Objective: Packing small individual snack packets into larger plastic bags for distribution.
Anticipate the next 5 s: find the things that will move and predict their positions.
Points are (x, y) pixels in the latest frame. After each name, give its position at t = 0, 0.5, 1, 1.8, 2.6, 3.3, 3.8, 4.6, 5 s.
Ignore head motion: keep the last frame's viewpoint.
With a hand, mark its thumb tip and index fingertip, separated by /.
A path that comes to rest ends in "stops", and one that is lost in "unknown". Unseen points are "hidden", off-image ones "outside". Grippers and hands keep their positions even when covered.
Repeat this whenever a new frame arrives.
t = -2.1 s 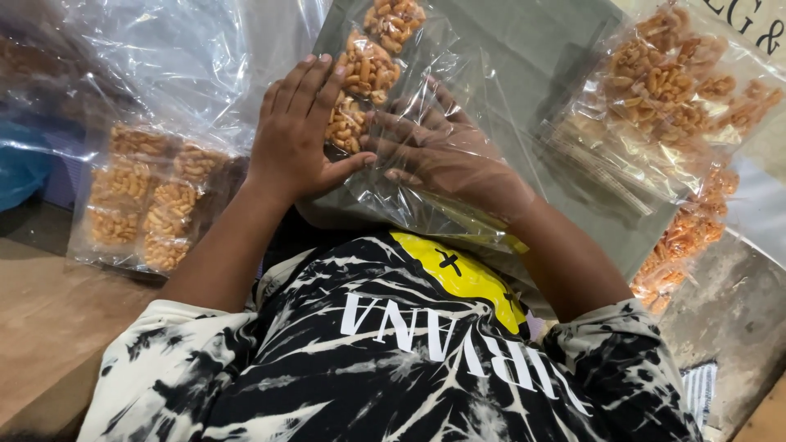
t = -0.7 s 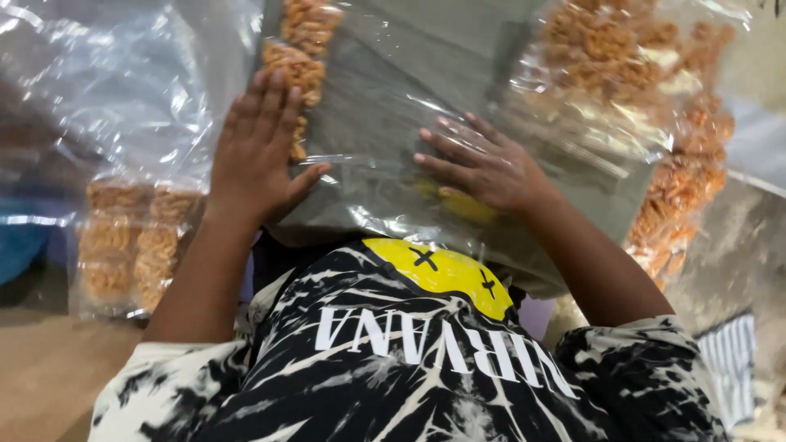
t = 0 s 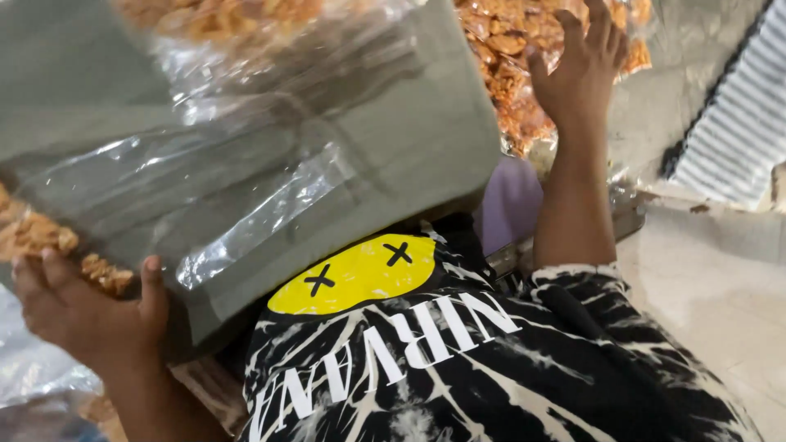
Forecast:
large clear plastic bag: (172, 209) (165, 220) (161, 213) (165, 216) (165, 216) (157, 224) (136, 241) (159, 233) (145, 244)
small orange snack packet: hidden hidden hidden (422, 98) (324, 213) (357, 153) (271, 168) (146, 269) (110, 313)
left hand: (147, 259)/(45, 249) (280, 203)/(269, 173) (293, 174)/(306, 174) (322, 235)/(315, 224) (299, 252)/(280, 218) (293, 198)/(294, 190) (287, 239)/(285, 215) (314, 257)/(308, 234) (324, 260)/(327, 231)
right hand: (525, 51)/(550, 21) (502, 49)/(507, 18) (537, 34)/(541, 31) (445, 109)/(438, 73) (349, 226)/(341, 190) (370, 168)/(373, 141) (302, 191)/(278, 174) (204, 268)/(159, 292) (158, 308)/(103, 337)

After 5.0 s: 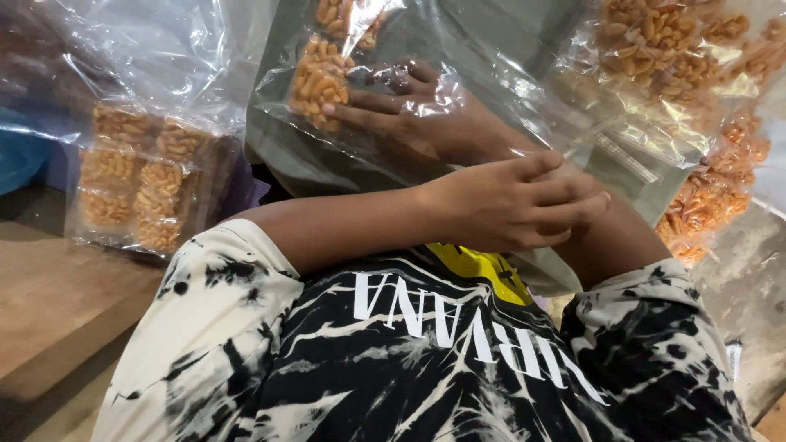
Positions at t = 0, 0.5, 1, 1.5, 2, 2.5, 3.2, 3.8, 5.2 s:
large clear plastic bag: (424, 92) (421, 87) (423, 83) (433, 87) (437, 94) (418, 100) (491, 125) (498, 111) (513, 110)
small orange snack packet: (318, 93) (298, 84) (310, 94) stops
small orange snack packet: hidden hidden hidden hidden hidden hidden hidden (690, 264) (672, 245)
left hand: (541, 240)/(568, 227) (543, 236)/(569, 223) (550, 230)/(576, 213) (523, 218)/(582, 207) (454, 178)/(460, 107) (480, 127)/(476, 125) (575, 205)/(594, 206) (595, 193)/(573, 196) (599, 212)/(573, 215)
right hand: (374, 136)/(337, 111) (359, 131)/(327, 98) (367, 125)/(335, 76) (508, 189)/(472, 119) (607, 207)/(622, 184) (654, 263)/(666, 262) (592, 253)/(619, 244) (695, 279)/(691, 275) (672, 263)/(707, 245)

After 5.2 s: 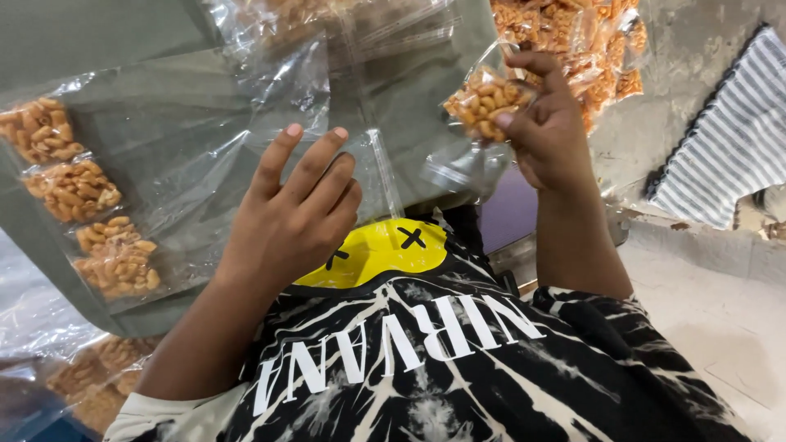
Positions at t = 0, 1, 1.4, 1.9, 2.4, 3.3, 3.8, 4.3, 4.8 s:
large clear plastic bag: (203, 172) (193, 181) (193, 181) (193, 181) (202, 181) (192, 184) (167, 185) (211, 174) (210, 177)
small orange snack packet: (486, 104) (386, 215) (368, 228) (359, 224) (443, 126) (249, 148) (112, 127) (120, 135) (93, 128)
left hand: (352, 178)/(341, 196) (362, 203)/(371, 193) (338, 207)/(346, 195) (333, 202)/(341, 192) (345, 193)/(376, 173) (339, 212)/(341, 204) (321, 234)/(336, 223) (102, 185)/(42, 144) (121, 187)/(52, 143)
right hand: (502, 120)/(513, 76) (406, 186)/(396, 186) (380, 187)/(372, 176) (388, 213)/(373, 209) (456, 145)/(480, 105) (326, 171)/(308, 161) (199, 186)/(125, 130) (196, 176)/(149, 125) (166, 196)/(120, 145)

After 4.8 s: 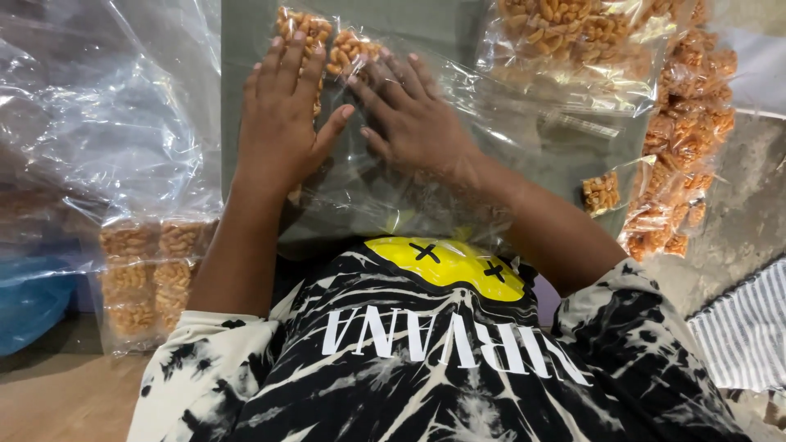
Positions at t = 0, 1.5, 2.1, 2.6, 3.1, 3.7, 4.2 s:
small orange snack packet: (352, 54) (372, 59) stops
small orange snack packet: (601, 192) (600, 198) (488, 234) (494, 241) (482, 227) (491, 227) (490, 211)
left hand: (347, 105)/(319, 47) (525, 239)/(541, 178) (510, 197)/(512, 199) (500, 208)/(499, 205) (489, 200)/(490, 198) (495, 218)/(494, 207) (505, 202)/(502, 192)
right hand: (357, 131)/(350, 75) (631, 207)/(640, 210) (519, 210)/(516, 204) (509, 209)/(513, 208) (517, 200)/(503, 191) (526, 218)/(518, 214) (514, 241)/(517, 218)

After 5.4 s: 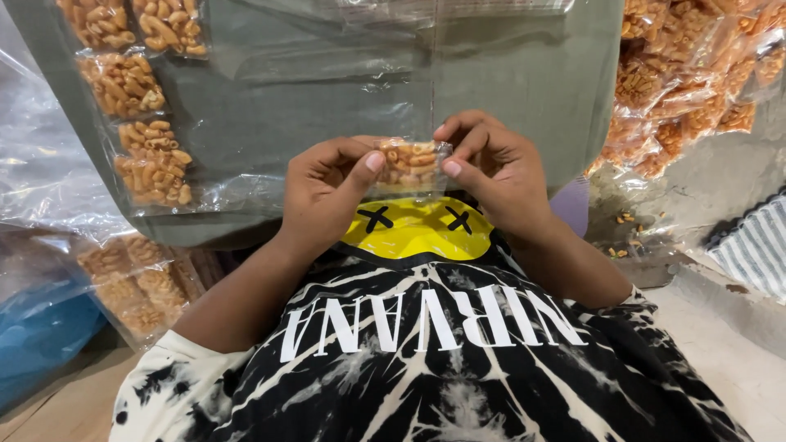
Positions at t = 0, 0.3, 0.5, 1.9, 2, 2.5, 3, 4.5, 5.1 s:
large clear plastic bag: (258, 92) (258, 92) (258, 92) (265, 98) (261, 100) (236, 108) (228, 107) (267, 117) (271, 132)
small orange snack packet: (410, 165) (415, 166) (438, 163) (485, 115) (487, 107) (349, 103) (230, 100) (186, 80) (186, 80)
left hand: (386, 156)/(390, 168) (393, 160)/(393, 167) (401, 175)/(408, 165) (412, 83)/(411, 65) (410, 85)/(411, 72) (400, 129)/(399, 101) (378, 128)/(376, 102) (210, 104)/(169, 72) (360, 134)/(338, 92)
right hand: (443, 164)/(452, 169) (441, 177)/(448, 139) (455, 175)/(461, 136) (493, 130)/(503, 106) (494, 126)/(507, 99) (395, 126)/(381, 111) (311, 130)/(281, 101) (466, 150)/(464, 118) (728, 65)/(732, 63)

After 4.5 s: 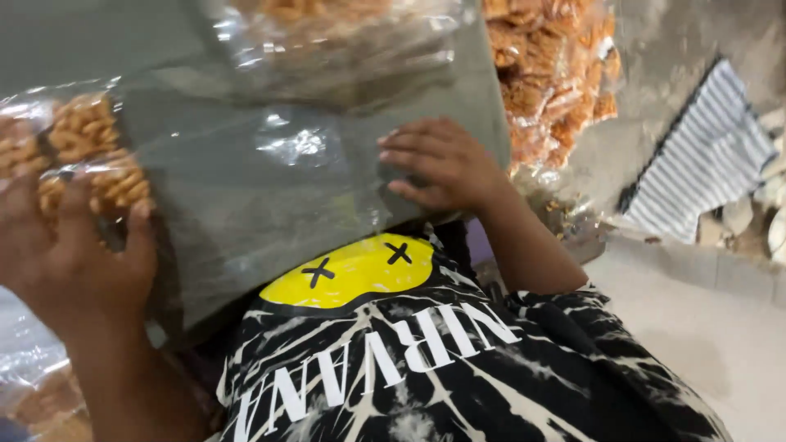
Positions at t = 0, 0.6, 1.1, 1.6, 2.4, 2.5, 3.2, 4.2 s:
large clear plastic bag: (196, 196) (210, 209) (206, 191) (211, 192) (171, 191) (171, 191) (171, 191) (185, 190)
small orange snack packet: hidden hidden hidden (514, 118) (316, 247) (310, 250) (304, 253) (396, 135)
left hand: (135, 199)/(84, 179) (291, 192)/(261, 161) (352, 199)/(333, 170) (376, 214)/(362, 180) (283, 223)/(298, 222) (278, 230)/(288, 227) (283, 234)/(295, 226) (329, 187)/(331, 182)
right hand: (391, 183)/(381, 156) (576, 70)/(578, 68) (571, 64)/(574, 51) (581, 86)/(568, 107) (321, 214)/(311, 214) (315, 218)/(306, 213) (321, 224)/(305, 220) (408, 150)/(426, 137)

